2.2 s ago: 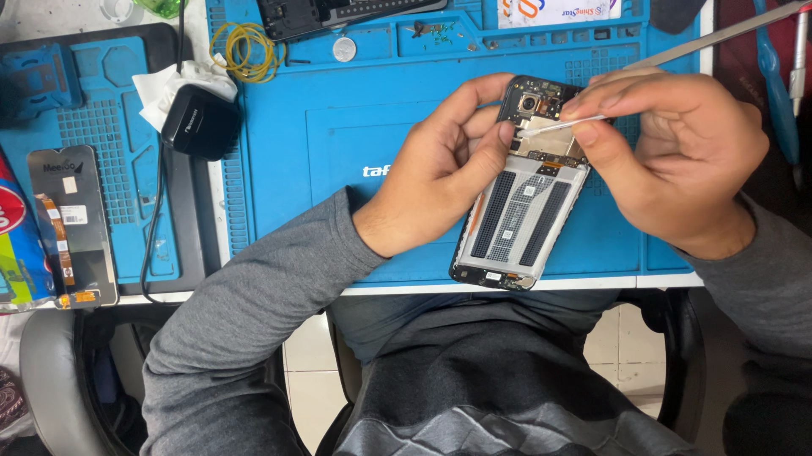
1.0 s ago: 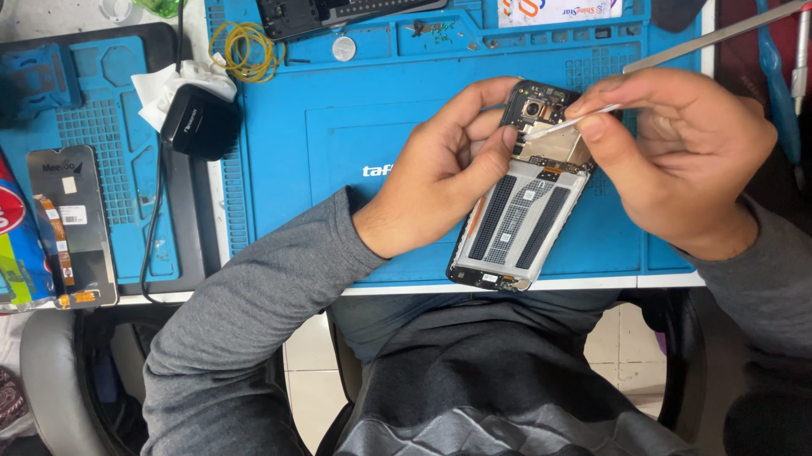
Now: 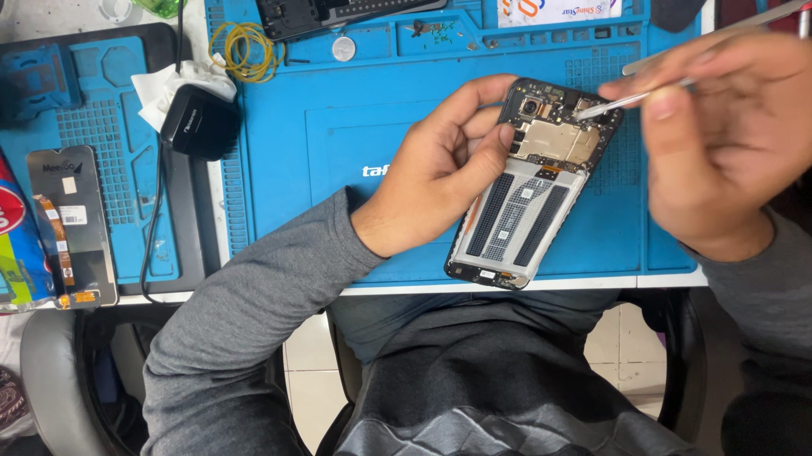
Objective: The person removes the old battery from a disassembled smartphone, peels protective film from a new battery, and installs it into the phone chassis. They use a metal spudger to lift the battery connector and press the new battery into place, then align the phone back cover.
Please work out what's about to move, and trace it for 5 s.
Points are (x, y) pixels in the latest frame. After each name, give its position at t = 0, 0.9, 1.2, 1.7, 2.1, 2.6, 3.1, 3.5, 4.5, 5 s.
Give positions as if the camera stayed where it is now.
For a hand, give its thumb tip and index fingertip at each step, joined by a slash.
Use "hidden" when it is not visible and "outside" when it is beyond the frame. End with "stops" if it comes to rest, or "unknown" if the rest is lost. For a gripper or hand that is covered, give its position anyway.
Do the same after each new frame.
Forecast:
opened smartphone chassis: (532, 185) (504, 212) (500, 215) (491, 205) (486, 218) (486, 242) (480, 246) (478, 244) (480, 165) (483, 174)
thin white-tipped swab: (631, 100) (628, 99) (624, 102) (612, 144) (623, 162) (638, 165) (634, 197) (624, 202) hidden hidden
left hand: (510, 140)/(525, 96) (478, 119)/(517, 73) (476, 120)/(515, 75) (507, 138)/(501, 103) (507, 145)/(508, 117) (495, 144)/(536, 131) (511, 169)/(538, 156) (508, 172)/(531, 156) (483, 84)/(488, 51) (501, 90)/(509, 59)
right hand: (653, 95)/(681, 68) (672, 96)/(689, 78) (667, 95)/(684, 80) (649, 137)/(671, 110) (671, 146)/(687, 113) (693, 185)/(691, 159) (686, 214)/(682, 183) (675, 217)/(669, 188) unknown

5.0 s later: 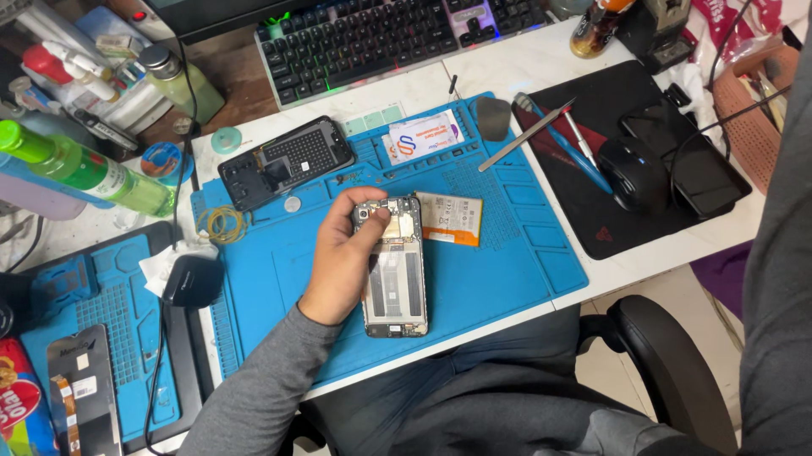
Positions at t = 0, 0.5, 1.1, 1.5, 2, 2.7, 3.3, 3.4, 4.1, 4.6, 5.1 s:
opened smartphone chassis: (393, 266) (388, 267) (414, 234) (419, 237) (418, 236) (414, 230) (414, 233) (416, 234) stops
left hand: (386, 214)/(386, 198) (383, 215)/(381, 199) (407, 240)/(391, 192) (412, 245)/(404, 200) (409, 242)/(402, 197) (403, 238)/(395, 196) (405, 240)/(397, 194) (405, 242)/(399, 194) (410, 246)/(407, 197) stops

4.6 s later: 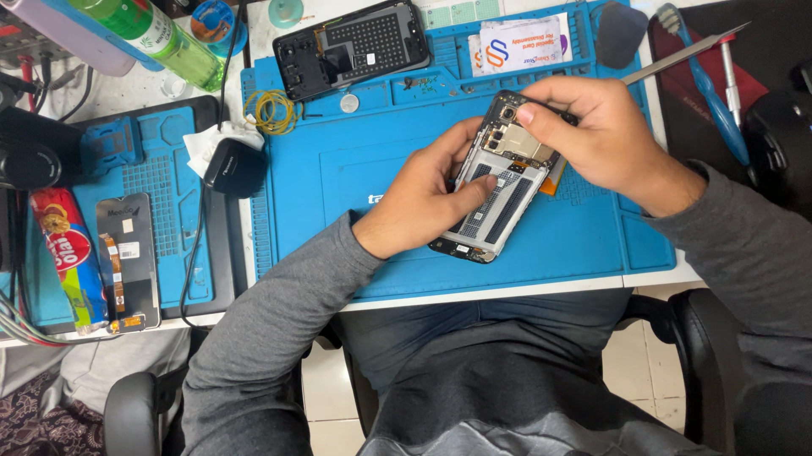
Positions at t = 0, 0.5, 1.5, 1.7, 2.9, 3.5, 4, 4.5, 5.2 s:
opened smartphone chassis: (502, 177) (502, 177) (444, 111) (440, 113) (464, 118) stops
white and orange phone battery: (553, 179) (553, 179) (532, 157) (541, 151) (477, 131) (471, 132) (470, 136) (470, 138) (465, 142)
left hand: (493, 184)/(503, 122) (493, 183)/(500, 119) (414, 114)/(419, 47) (412, 114)/(417, 48) (444, 165)/(436, 61) (446, 155)/(430, 57) (443, 159)/(427, 62) (463, 165)/(433, 70) (471, 147)/(445, 79)
right hand: (525, 117)/(511, 113) (520, 115)/(509, 116) (521, 180)/(520, 116) (535, 153)/(531, 108) (510, 150)/(516, 83) (500, 155)/(510, 93) (513, 142)/(507, 107) (511, 139)/(502, 110) (504, 147)/(504, 128)

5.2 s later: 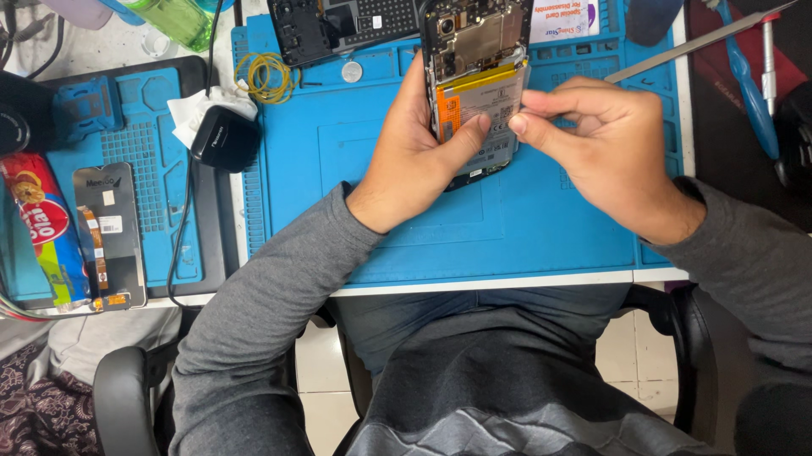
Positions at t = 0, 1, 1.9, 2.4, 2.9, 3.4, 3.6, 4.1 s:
opened smartphone chassis: (475, 86) (491, 100) (570, 55) (566, 58) (560, 70) (577, 81) (556, 93) (559, 97)
white and orange phone battery: (481, 118) (481, 138) (525, 66) (522, 70) (537, 92) (556, 105) (530, 121) (533, 131)
left hand: (485, 123)/(461, 45) (489, 136)/(465, 33) (504, 125)/(460, 37) (488, 113)/(461, 41) (464, 97)/(494, 80) (487, 137)/(514, 104) (471, 106)/(504, 117) (495, 129)/(496, 131)
right hand: (522, 125)/(523, 104) (527, 139)/(493, 108) (550, 107)/(543, 58) (581, 85)/(562, 46) (584, 90)/(566, 46) (580, 95)/(591, 30) (558, 109)/(568, 41) (546, 126)/(566, 56)

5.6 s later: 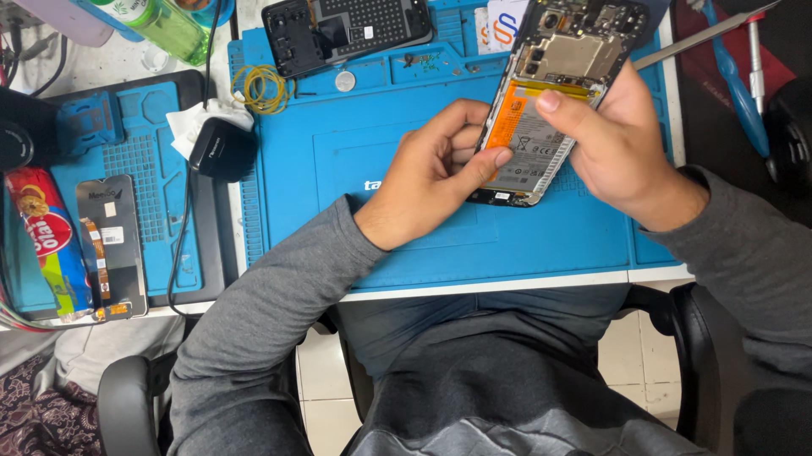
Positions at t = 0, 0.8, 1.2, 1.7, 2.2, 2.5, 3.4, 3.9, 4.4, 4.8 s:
opened smartphone chassis: (556, 101) (516, 135) (504, 142) (493, 129) (486, 133) (490, 131) (495, 135) (494, 141) (499, 144) (509, 123)
white and orange phone battery: (535, 139) (504, 171) (496, 177) (488, 164) (482, 163) (484, 162) (493, 166) (493, 172) (503, 177) (524, 151)
left hand: (503, 158)/(507, 128) (488, 134)/(482, 100) (489, 138)/(492, 103) (484, 134)/(477, 92) (488, 134)/(480, 83) (490, 134)/(483, 82) (501, 136)/(489, 92) (500, 141)/(495, 94) (500, 144)/(493, 97) (452, 97)/(466, 84)
right hand: (549, 103)/(554, 64) (541, 130)/(528, 64) (518, 143)/(514, 78) (526, 133)/(513, 72) (522, 139)/(508, 71) (529, 130)/(509, 75) (531, 125)/(523, 71) (529, 128)/(514, 80) (528, 125)/(509, 84) (512, 127)/(519, 54)

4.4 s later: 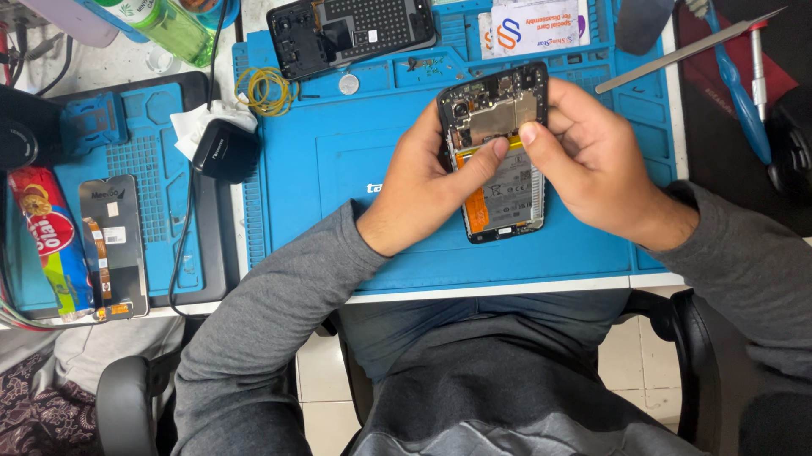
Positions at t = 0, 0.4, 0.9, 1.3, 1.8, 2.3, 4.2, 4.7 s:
opened smartphone chassis: (499, 152) (509, 132) (482, 138) (485, 138) (487, 138) (483, 139) (503, 167) (507, 165)
white and orange phone battery: (502, 185) (524, 159) (507, 159) (512, 149) (510, 147) (508, 147) (520, 168) (524, 168)
left hand: (500, 152)/(493, 105) (452, 105)/(466, 92) (426, 99)/(440, 77) (429, 118)/(434, 83) (433, 129)/(436, 87) (437, 131)/(440, 87) (449, 130)/(451, 132) (446, 127)/(451, 130)
right hand: (528, 133)/(509, 92) (512, 135)/(520, 63) (478, 205)/(480, 118) (486, 189)/(479, 120) (488, 182)/(480, 127) (487, 182)/(476, 130) (459, 77)/(416, 43) unknown

